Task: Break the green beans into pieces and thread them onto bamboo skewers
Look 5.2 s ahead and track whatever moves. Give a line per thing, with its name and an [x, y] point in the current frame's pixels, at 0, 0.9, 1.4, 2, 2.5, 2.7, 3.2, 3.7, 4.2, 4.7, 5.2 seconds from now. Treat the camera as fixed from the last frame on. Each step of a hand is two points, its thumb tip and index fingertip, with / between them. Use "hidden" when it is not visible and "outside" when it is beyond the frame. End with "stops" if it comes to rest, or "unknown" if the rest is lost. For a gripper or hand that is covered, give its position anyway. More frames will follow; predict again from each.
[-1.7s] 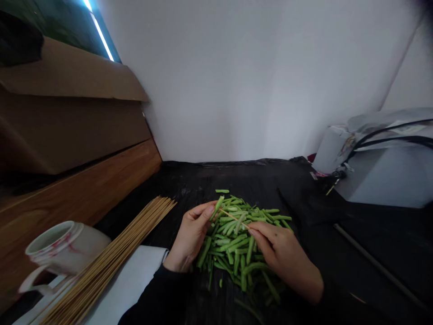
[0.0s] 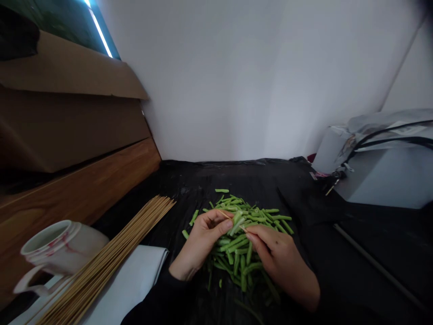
bamboo skewer: [244, 229] [238, 226] [237, 228] [239, 226] [240, 225] [240, 225] [242, 224] [257, 207] [256, 211] [250, 217] [248, 216]
green bean piece: [236, 227] [214, 209] [210, 212] [213, 209] [219, 205] [224, 207] [231, 218] [253, 205] [251, 208] [244, 216] [243, 217]
green bean piece: [235, 219] hidden hidden hidden hidden hidden [229, 212] [247, 202] [245, 206] [238, 216] [237, 217]
left hand: [235, 223]/[233, 224] [224, 214]/[223, 211] [228, 220]/[225, 214] [233, 221]/[233, 217] [217, 206]/[222, 206] [221, 209]/[225, 208] [230, 214]/[234, 218] [225, 216]/[228, 215] [232, 226]/[233, 224] [214, 205]/[213, 203] [214, 206]/[215, 201]
right hand: [252, 235]/[243, 238] [251, 238]/[241, 237] [251, 237]/[242, 246] [253, 236]/[242, 235] [252, 236]/[242, 234] [252, 235]/[242, 235] [252, 234]/[242, 227] [267, 216]/[258, 211] [265, 218]/[256, 215] [262, 225]/[251, 217] [262, 226]/[250, 218]

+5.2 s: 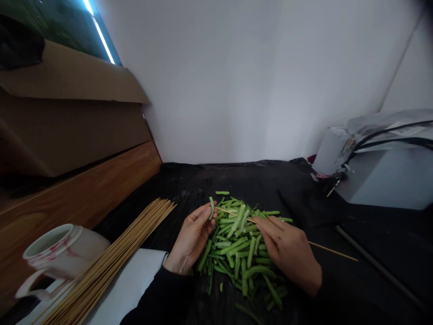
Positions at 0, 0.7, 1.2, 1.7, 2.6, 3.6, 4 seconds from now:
bamboo skewer: [248, 218] [249, 220] [249, 219] [249, 220] [247, 225] stops
right hand: [263, 229]/[251, 220] [263, 230]/[251, 221] [263, 229]/[251, 221] [262, 230]/[250, 222] [260, 233]/[248, 226] [258, 234]/[246, 230] [258, 234]/[248, 232]

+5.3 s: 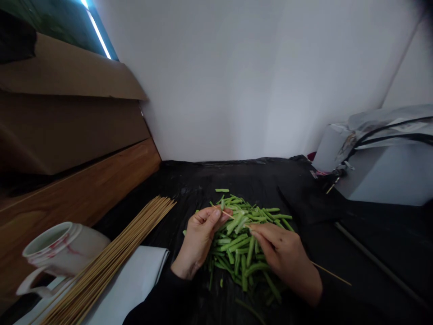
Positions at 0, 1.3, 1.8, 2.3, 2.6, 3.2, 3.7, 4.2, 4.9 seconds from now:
bamboo skewer: [248, 226] [241, 222] [239, 224] [241, 225] [243, 223] [241, 225] [263, 195] [258, 208] [258, 212]
green bean piece: [242, 224] [221, 209] [217, 211] [229, 219] [230, 218] [229, 220] [259, 190] [252, 205] [252, 209]
green bean piece: [235, 221] [215, 208] [212, 209] [226, 214] [226, 214] [226, 217] [254, 187] [248, 202] [247, 206]
green bean piece: [222, 205] hidden hidden [215, 205] [218, 202] [219, 205] [250, 182] [246, 197] [243, 202]
left hand: [223, 211]/[226, 215] [226, 213]/[225, 213] [232, 219]/[229, 218] [227, 213]/[228, 213] [219, 208]/[225, 201] [220, 208]/[224, 208] [217, 206]/[218, 201] [226, 220]/[229, 214] [214, 207]/[212, 198]
right hand: [257, 233]/[244, 229] [255, 233]/[242, 227] [253, 236]/[240, 233] [255, 235]/[242, 233] [256, 234]/[242, 229] [254, 235]/[242, 235] [274, 213]/[264, 205] [266, 218]/[260, 216] [265, 221]/[257, 219]

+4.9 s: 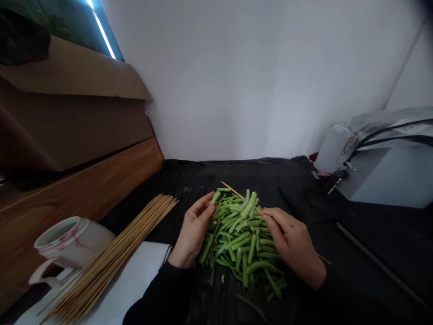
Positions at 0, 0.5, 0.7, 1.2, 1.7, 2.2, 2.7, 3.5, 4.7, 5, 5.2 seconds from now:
bamboo skewer: [259, 210] [248, 218] [248, 218] [248, 218] [248, 219] [248, 219] [248, 219] [247, 222] [250, 217] [257, 211] [257, 211]
green bean piece: [254, 207] [244, 217] [243, 218] [244, 218] [243, 219] [244, 219] [243, 219] [243, 220] [245, 215] [252, 209] [253, 209]
green bean piece: [249, 204] [239, 217] [239, 217] [239, 216] [239, 217] [239, 217] [239, 217] [238, 219] [240, 213] [247, 206] [248, 206]
green bean piece: [245, 200] [235, 214] [235, 214] [235, 214] [235, 215] [235, 214] [235, 214] [234, 216] [237, 210] [243, 202] [244, 202]
green bean piece: [215, 198] [207, 195] [209, 196] [210, 196] [211, 197] [211, 197] [214, 198] [215, 198] [232, 208] [240, 200] [240, 200]
left hand: [216, 205]/[215, 196] [207, 201]/[209, 196] [210, 203]/[210, 196] [211, 203]/[209, 196] [209, 200]/[211, 196] [210, 201]/[209, 197] [214, 203]/[213, 199] [214, 204]/[217, 201] [226, 210]/[230, 210] [218, 209]/[220, 208] [211, 214]/[216, 213]
right hand: [266, 219]/[259, 217] [259, 226]/[249, 222] [259, 227]/[248, 221] [259, 227]/[248, 221] [259, 227]/[248, 222] [259, 227]/[248, 222] [260, 227]/[249, 222] [259, 229]/[247, 224] [261, 226]/[249, 219] [266, 219]/[256, 215] [267, 219]/[257, 214]

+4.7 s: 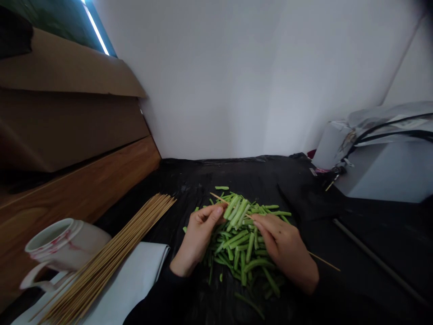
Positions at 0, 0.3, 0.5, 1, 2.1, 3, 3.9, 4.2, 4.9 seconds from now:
bamboo skewer: [248, 216] [255, 210] [255, 210] [253, 212] [247, 218] stops
green bean piece: [243, 214] [250, 207] [251, 207] [247, 210] [242, 217] stops
green bean piece: [238, 212] [245, 205] [246, 205] [243, 207] [237, 215] stops
green bean piece: [235, 209] [241, 201] [242, 201] [239, 204] [233, 213] [231, 218] stops
green bean piece: [230, 207] [237, 198] [238, 198] [235, 201] [229, 211] stops
green bean piece: hidden hidden hidden [217, 214] [204, 205] [207, 198] stops
left hand: [224, 209]/[227, 209] [216, 208]/[218, 207] [209, 214]/[214, 212] [219, 219]/[218, 215] [203, 202]/[205, 193] [205, 203]/[205, 195] stops
right hand: [259, 225]/[247, 218] [264, 218]/[254, 213] [265, 218]/[255, 213] [262, 220]/[253, 215] [257, 227]/[246, 221] stops

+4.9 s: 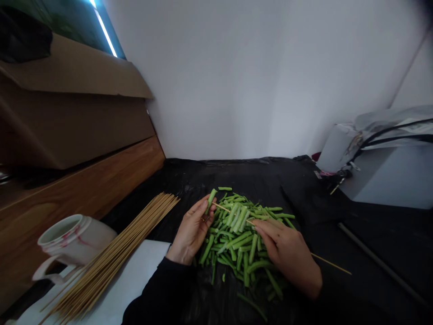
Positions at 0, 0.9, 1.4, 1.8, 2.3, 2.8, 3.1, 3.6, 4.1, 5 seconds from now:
bamboo skewer: [248, 221] [249, 223] [249, 222] [247, 223] [249, 221] [254, 215] [254, 216] [252, 216] [250, 219] [248, 222]
green bean piece: [244, 220] [244, 221] [244, 221] [243, 221] [244, 220] [250, 213] [250, 213] [247, 214] [245, 217] [244, 220]
green bean piece: [239, 218] [239, 220] [239, 219] [238, 219] [239, 218] [245, 211] [245, 211] [243, 212] [241, 215] [239, 218]
green bean piece: [235, 217] [235, 218] [235, 216] [233, 216] [235, 216] [241, 207] [241, 207] [239, 209] [237, 212] [235, 217]
green bean piece: [231, 214] [231, 215] [231, 214] [229, 214] [230, 213] [237, 204] [237, 205] [235, 206] [233, 211] [231, 214]
green bean piece: [210, 200] [216, 200] [216, 198] [227, 207] [228, 206] [233, 201] [233, 202] [231, 203] [228, 207] [226, 211]
green bean piece: hidden hidden hidden hidden hidden hidden [210, 228] [208, 202] stops
left hand: [209, 202]/[210, 197] [215, 205]/[213, 199] [213, 205]/[215, 200] [227, 212]/[228, 214] [227, 211]/[227, 209] [217, 216]/[218, 216] [213, 232]/[217, 227] [210, 204]/[208, 204] [212, 204]/[212, 199] [210, 203]/[210, 198]

